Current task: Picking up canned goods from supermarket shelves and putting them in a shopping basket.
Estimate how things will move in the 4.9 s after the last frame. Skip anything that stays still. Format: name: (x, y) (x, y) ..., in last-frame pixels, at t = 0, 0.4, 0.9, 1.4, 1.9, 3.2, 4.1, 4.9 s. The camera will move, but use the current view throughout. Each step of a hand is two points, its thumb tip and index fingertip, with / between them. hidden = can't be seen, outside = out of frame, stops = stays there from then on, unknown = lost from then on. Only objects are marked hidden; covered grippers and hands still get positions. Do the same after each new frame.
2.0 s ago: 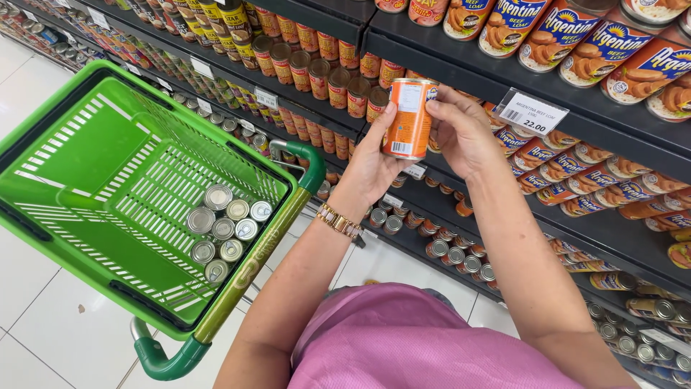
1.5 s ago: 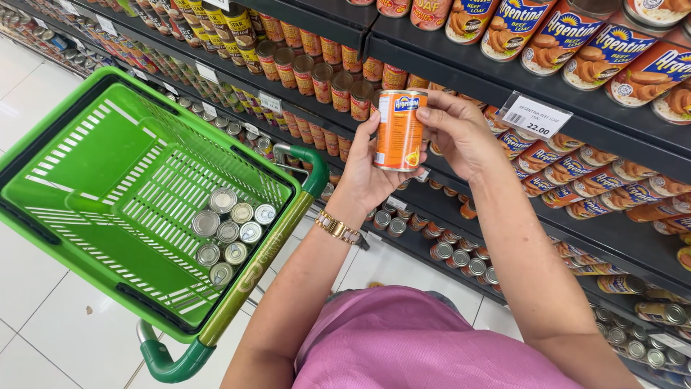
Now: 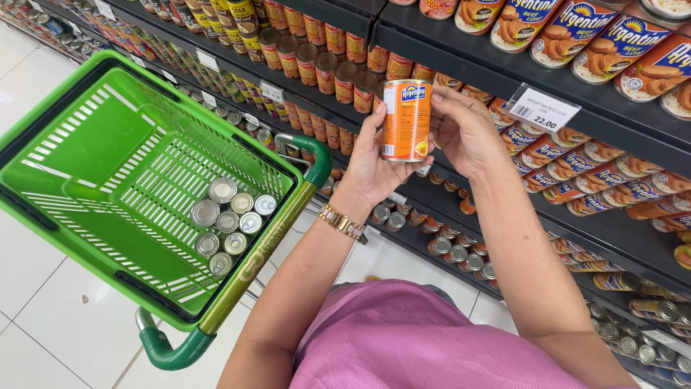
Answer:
left hand: (376, 104)/(420, 117) (375, 104)/(419, 116) (374, 102)/(417, 114) (372, 103)/(414, 114) (369, 105)/(412, 113) (366, 104)/(409, 111) (378, 107)/(402, 109) (364, 107)/(416, 130)
right hand: (438, 97)/(423, 89) (436, 95)/(420, 87) (436, 95)/(419, 87) (432, 95)/(416, 87) (429, 94)/(414, 86) (417, 99)/(408, 86) (419, 105)/(411, 81) (423, 104)/(412, 94)

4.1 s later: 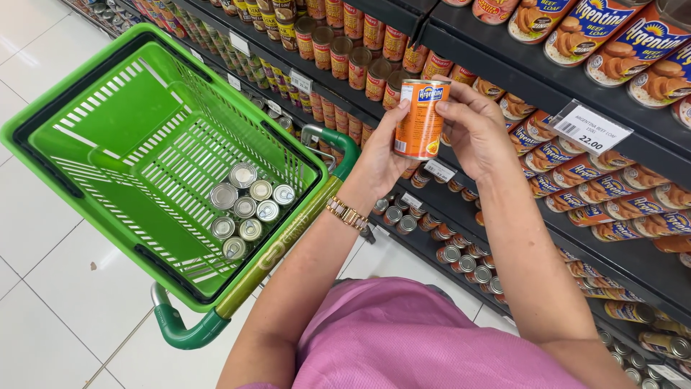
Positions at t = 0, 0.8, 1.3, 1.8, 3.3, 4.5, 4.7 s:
orange Argentina beef loaf can: (421, 119) (415, 122) (420, 121) (426, 124) (429, 140) (443, 121) (453, 123)
left hand: (400, 102)/(423, 107) (385, 101)/(435, 130) (391, 101)/(439, 123) (407, 104)/(436, 117) (405, 108)/(421, 108) (434, 162)/(428, 113) (443, 165)/(433, 120)
right hand: (443, 105)/(437, 80) (447, 104)/(436, 93) (453, 104)/(439, 96) (445, 105)/(437, 86) (413, 171)/(426, 103) (469, 130)/(469, 91) (464, 123)/(475, 96)

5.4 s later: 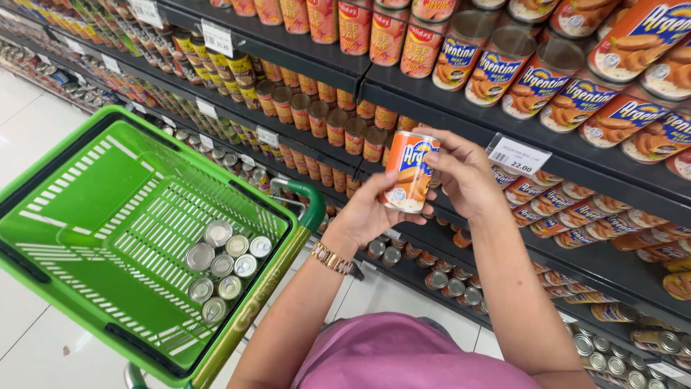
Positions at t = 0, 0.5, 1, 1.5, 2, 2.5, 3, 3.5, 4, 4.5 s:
orange Argentina beef loaf can: (409, 172) (494, 100) (576, 7) (563, 14) (566, 18) outside outside outside hidden hidden
pink and yellow Holiday beef loaf can: (434, 8) (434, 8) (434, 8) (434, 8) (434, 8) (434, 8) outside (443, 3) (369, 155) (354, 181)
left hand: (389, 168)/(426, 178) (489, 145)/(474, 79) (567, 57)/(552, 13) (550, 58)/(537, 17) (555, 58)/(542, 30) (490, 68)/(484, 23) (395, 84)/(375, 46) (391, 102)/(364, 59) (359, 167)/(360, 156) (342, 188)/(352, 182)
right hand: (429, 156)/(416, 131) (490, 117)/(530, 80) (592, 47)/(623, 3) (586, 48)/(602, 17) (582, 48)/(604, 8) (510, 40)/(524, 16) outside (437, 12)/outside (377, 142)/(386, 117) (375, 152)/(367, 140)

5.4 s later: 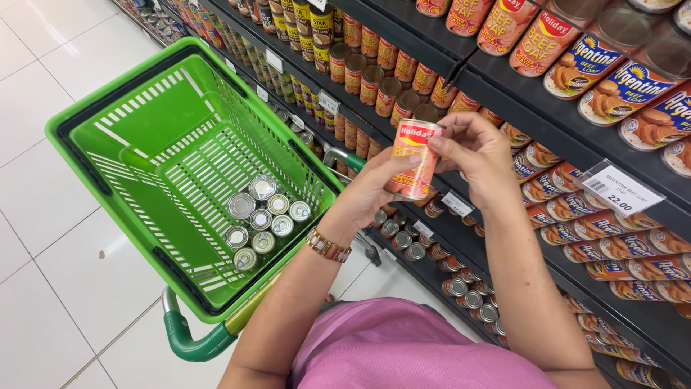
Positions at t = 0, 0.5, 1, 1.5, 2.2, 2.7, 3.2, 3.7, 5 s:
pink and yellow Holiday beef loaf can: (413, 160) (417, 170) (424, 170) (421, 167) (423, 166) (421, 169) (424, 173) (420, 161) (402, 158)
left hand: (409, 157)/(423, 151) (400, 152)/(447, 176) (406, 148)/(433, 154) (402, 143)/(433, 153) (404, 140)/(430, 144) (399, 139)/(433, 149) (402, 140)/(449, 165) (399, 134)/(434, 149) (383, 137)/(404, 138)
right hand: (439, 137)/(441, 124) (444, 140)/(424, 131) (435, 141)/(438, 119) (450, 140)/(443, 124) (454, 138)/(445, 125) (448, 142)/(443, 125) (445, 144)/(438, 124) (437, 144)/(431, 127) (425, 146)/(405, 116)

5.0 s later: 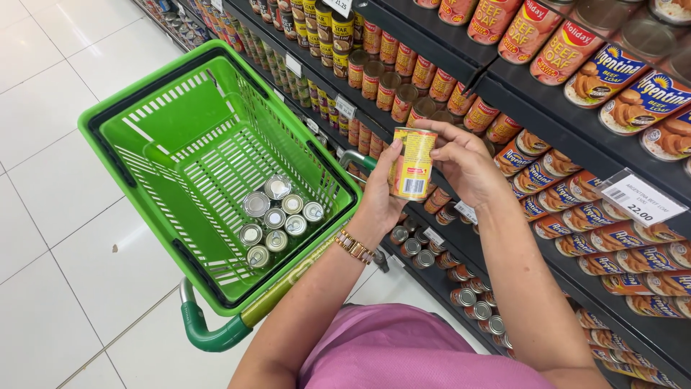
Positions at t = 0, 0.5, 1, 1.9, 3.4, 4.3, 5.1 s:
pink and yellow Holiday beef loaf can: (411, 164) (411, 164) (410, 164) (408, 162) (406, 161) (413, 148) (407, 172)
left hand: (394, 143)/(414, 145) (391, 142)/(414, 144) (391, 142)/(412, 144) (389, 140)/(414, 142) (383, 139)/(418, 146) (381, 139)/(412, 138) (383, 131)/(410, 137)
right hand: (435, 153)/(416, 123) (433, 155)/(415, 123) (434, 156)/(414, 123) (430, 147)/(417, 121) (432, 144)/(420, 123) (414, 173)/(439, 98) (402, 204)/(398, 140)

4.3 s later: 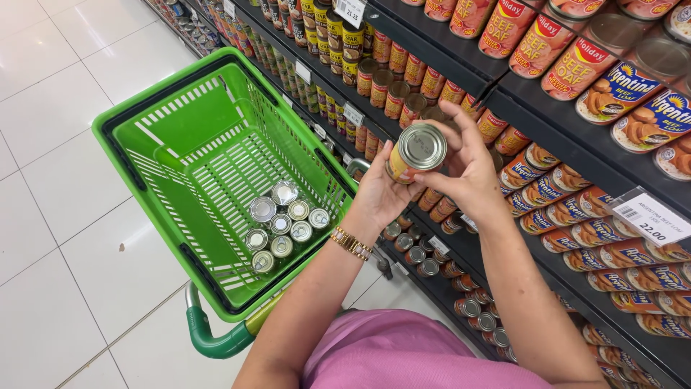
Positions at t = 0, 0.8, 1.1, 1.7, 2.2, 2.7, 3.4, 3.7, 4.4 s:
pink and yellow Holiday beef loaf can: (416, 153) (410, 177) (407, 175) (409, 177) (431, 149) (545, 76) outside outside (629, 8)
left hand: (385, 144)/(415, 145) (387, 136)/(413, 143) (386, 142)/(407, 153) (393, 140)/(413, 157) (396, 138)/(427, 150) (530, 116)/(516, 80) (631, 26)/(587, 6) (631, 39)/(589, 7) (610, 56)/(583, 10)
right hand: (416, 178)/(444, 105) (404, 209)/(401, 145) (394, 205)/(402, 150) (386, 200)/(408, 147) (418, 173)/(443, 115) (552, 95)/(592, 55) (654, 3)/outside (649, 8)/outside (640, 17)/outside

